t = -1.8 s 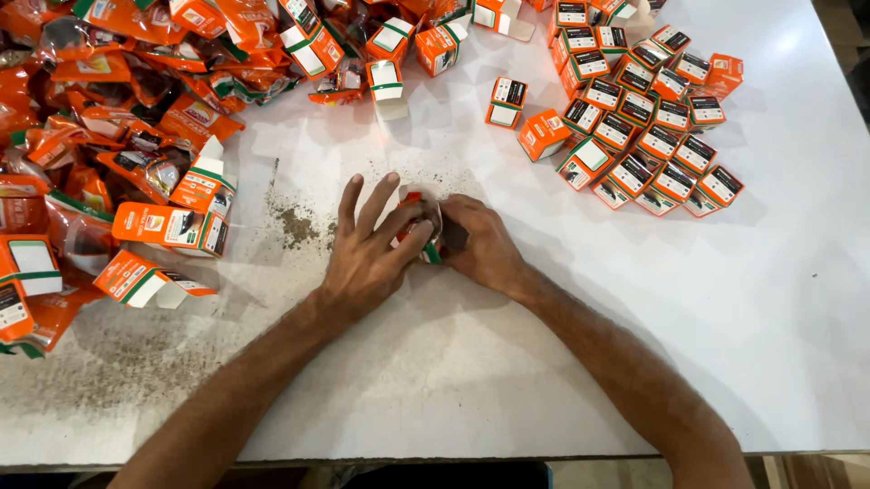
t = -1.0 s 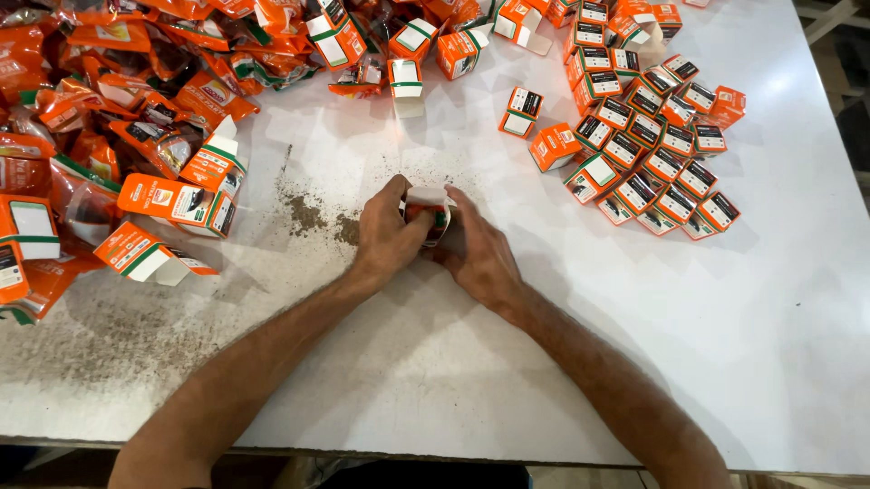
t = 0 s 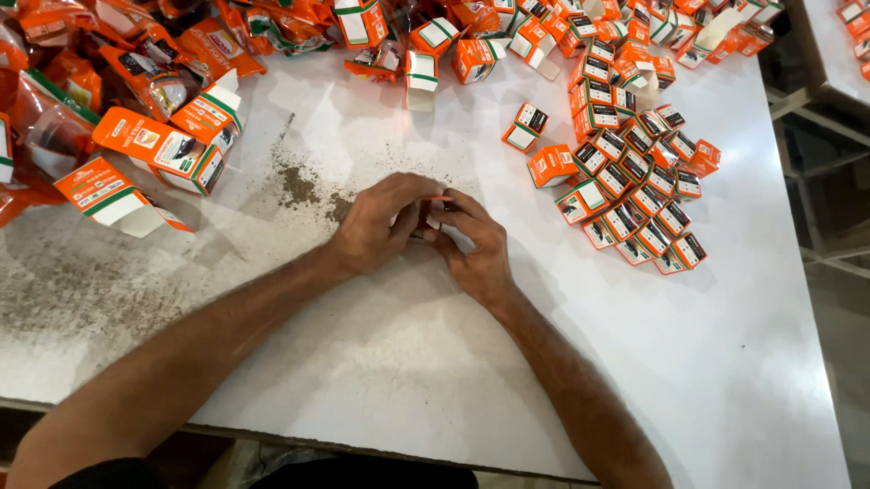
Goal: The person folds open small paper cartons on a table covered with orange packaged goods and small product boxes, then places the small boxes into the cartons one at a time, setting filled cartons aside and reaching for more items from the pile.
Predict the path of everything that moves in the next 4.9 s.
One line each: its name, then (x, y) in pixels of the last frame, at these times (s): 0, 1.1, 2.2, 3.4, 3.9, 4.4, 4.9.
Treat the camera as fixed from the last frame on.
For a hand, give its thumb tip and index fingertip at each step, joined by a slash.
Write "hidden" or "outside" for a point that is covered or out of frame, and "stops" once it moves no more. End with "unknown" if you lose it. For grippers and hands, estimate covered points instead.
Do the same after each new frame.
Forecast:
small orange carton: (428, 217) (447, 220) (603, 138) stops
small orange carton: (421, 79) (421, 79) (477, 187) (440, 220) (436, 217) stops
orange plastic packet: hidden hidden (399, 14) (433, 217) (435, 219) (435, 222) hidden
left hand: (416, 205)/(432, 187) (421, 242)/(440, 229) (420, 70)/(414, 40) (436, 220)/(431, 202) (434, 201)/(423, 198) (435, 205)/(432, 202) (435, 227)/(440, 205)
right hand: (428, 235)/(437, 202) (441, 239)/(467, 166) (452, 213)/(483, 173) (426, 250)/(446, 200) (436, 244)/(456, 193) (439, 241)/(450, 210) (437, 239)/(452, 213)

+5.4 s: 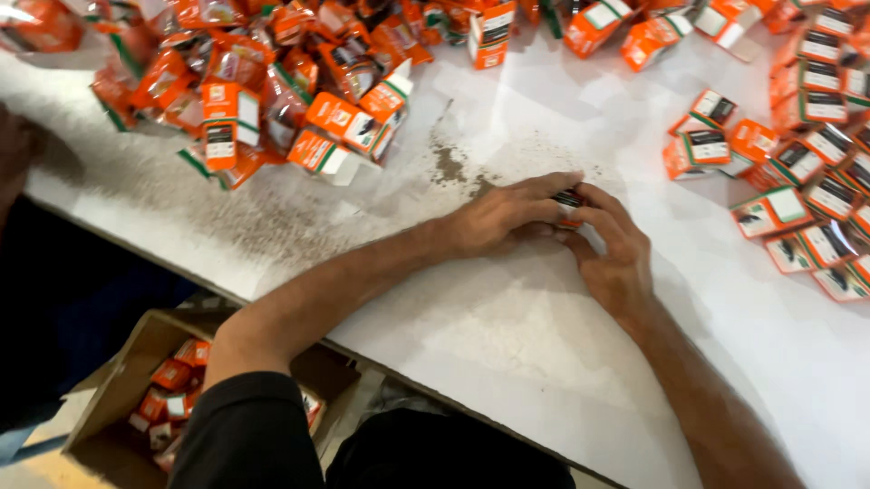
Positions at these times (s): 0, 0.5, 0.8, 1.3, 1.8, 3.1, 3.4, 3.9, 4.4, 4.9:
small orange carton: (567, 208) (701, 170) stops
small orange carton: (491, 35) (491, 35) (530, 22) (640, 203) (633, 198) (623, 196) (623, 199) (627, 198) (630, 206) (635, 214)
orange plastic packet: hidden hidden hidden hidden (426, 5) (595, 195) (601, 187) hidden hidden hidden
left hand: (552, 234)/(573, 214) (546, 155)/(564, 119) (522, 43)/(524, 16) (634, 205)/(615, 181) (439, 55)/(430, 40) (604, 198)/(592, 182) (600, 195)/(600, 191) (597, 193)/(606, 178) (598, 215)/(612, 199) (592, 228)/(604, 217)
right hand: (563, 233)/(574, 212) (620, 205)/(667, 164) (601, 215)/(641, 168) (585, 238)/(661, 161) (596, 219)/(636, 189) (591, 234)/(630, 180) (599, 233)/(622, 189) (595, 232)/(630, 196) (601, 231)/(632, 203) (604, 229)/(626, 195)

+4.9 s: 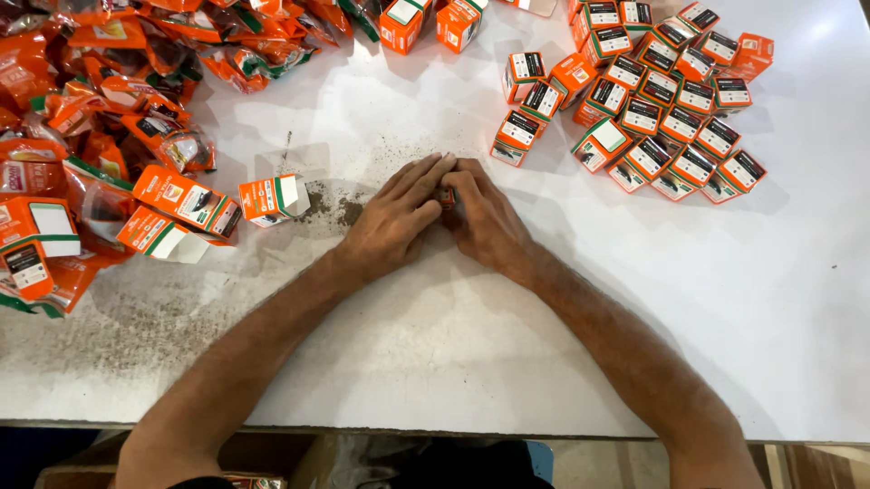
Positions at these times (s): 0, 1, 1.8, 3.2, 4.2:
small orange carton: (515, 137) (565, 92) (565, 63) stops
small orange carton: (446, 198) hidden (600, 110) stops
small orange carton: (273, 198) (273, 198) (455, 148) (441, 169) (428, 161)
orange plastic packet: hidden hidden outside (442, 166) (422, 157)
left hand: (429, 218)/(430, 206) (378, 202)/(362, 152) (388, 11)/outside (431, 166)/(421, 147) (422, 168)/(420, 156)
right hand: (442, 215)/(441, 183) (531, 127)/(545, 75) (444, 169)/(464, 130) (445, 201)/(444, 147) (446, 196)/(429, 150)

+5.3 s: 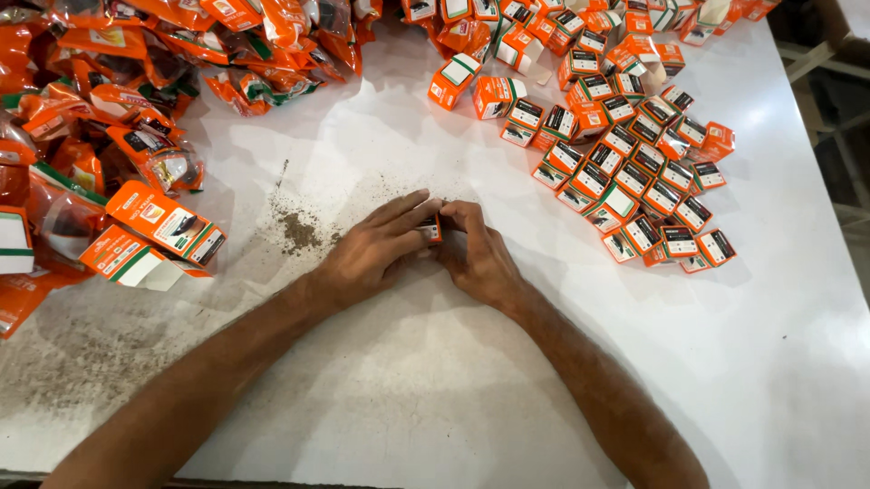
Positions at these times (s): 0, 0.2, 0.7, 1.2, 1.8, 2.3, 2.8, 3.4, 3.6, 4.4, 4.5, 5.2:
small orange carton: (430, 228) (430, 229) (551, 160) (559, 165) stops
small orange carton: (453, 80) (453, 80) (453, 80) (516, 150) (455, 189) (448, 214) (431, 204) (423, 214) (428, 213) (434, 224) (440, 228) (509, 169)
orange plastic packet: hidden hidden hidden hidden (411, 104) (437, 206) (435, 202) (422, 210) hidden hidden hidden hidden
left hand: (417, 257)/(424, 242) (411, 260)/(414, 253) (452, 118)/(439, 73) (452, 129)/(478, 92) (411, 111)/(412, 85) (427, 224)/(447, 195) (434, 195)/(411, 159) (414, 197)/(418, 201) (423, 203)/(423, 195) (423, 240)/(430, 228) (417, 247)/(427, 235) (421, 208)/(420, 176)
right hand: (429, 250)/(445, 205) (427, 261)/(434, 196) (501, 194)/(521, 152) (489, 180)/(502, 150) (444, 225)/(453, 183) (438, 241)/(445, 200) (433, 232)/(442, 190) (430, 239)/(436, 199) (431, 244)/(441, 211) (434, 242)/(446, 214) (436, 243)/(444, 220) (478, 207)/(500, 178)

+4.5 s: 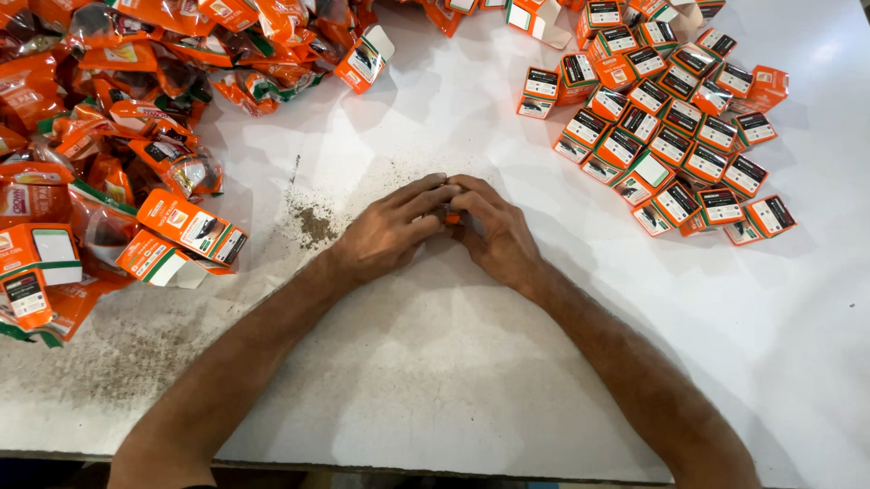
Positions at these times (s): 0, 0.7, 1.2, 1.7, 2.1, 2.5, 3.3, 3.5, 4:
small orange carton: (450, 213) (523, 142) (548, 111) stops
small orange carton: (363, 61) (363, 61) (504, 150) (465, 177) (466, 203) (460, 200) (444, 201) stops
orange plastic packet: (253, 88) (253, 88) (253, 88) (311, 117) (442, 197) (454, 196) (440, 199) hidden hidden
left hand: (430, 234)/(439, 221) (431, 193)/(426, 159) (455, 194)/(462, 149) (325, 162)/(322, 128) (441, 211)/(422, 173) (447, 214)/(452, 195) (427, 184)/(434, 188) (440, 187)/(441, 183) (442, 219)/(446, 200)
right hand: (450, 228)/(455, 204) (492, 187)/(512, 152) (491, 170)/(490, 148) (452, 202)/(476, 160) (449, 228)/(450, 190) (448, 230)/(456, 184) (448, 229)/(453, 190) (447, 231)/(451, 194) (446, 225)/(474, 186)

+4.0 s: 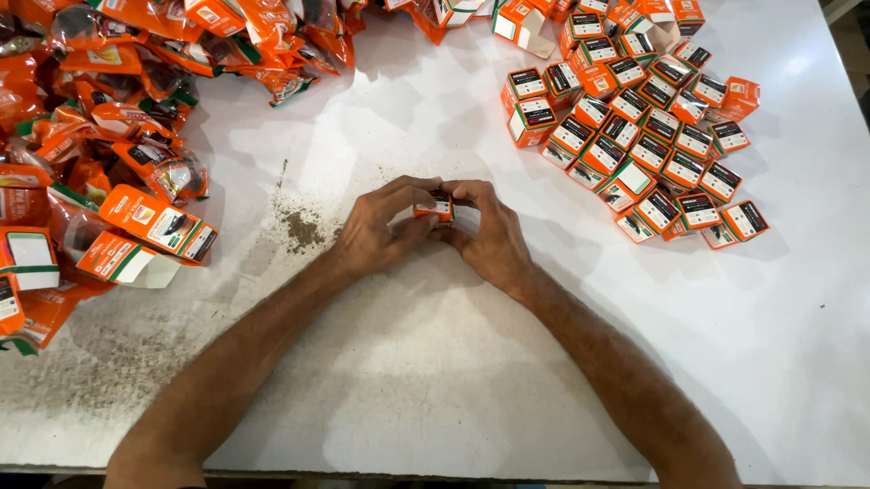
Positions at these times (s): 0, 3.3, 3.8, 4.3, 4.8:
small orange carton: (435, 208) (561, 126) stops
left hand: (429, 223)/(433, 205) (425, 237)/(426, 207) (427, 233)/(429, 203) (425, 224)/(425, 196) (407, 4)/outside

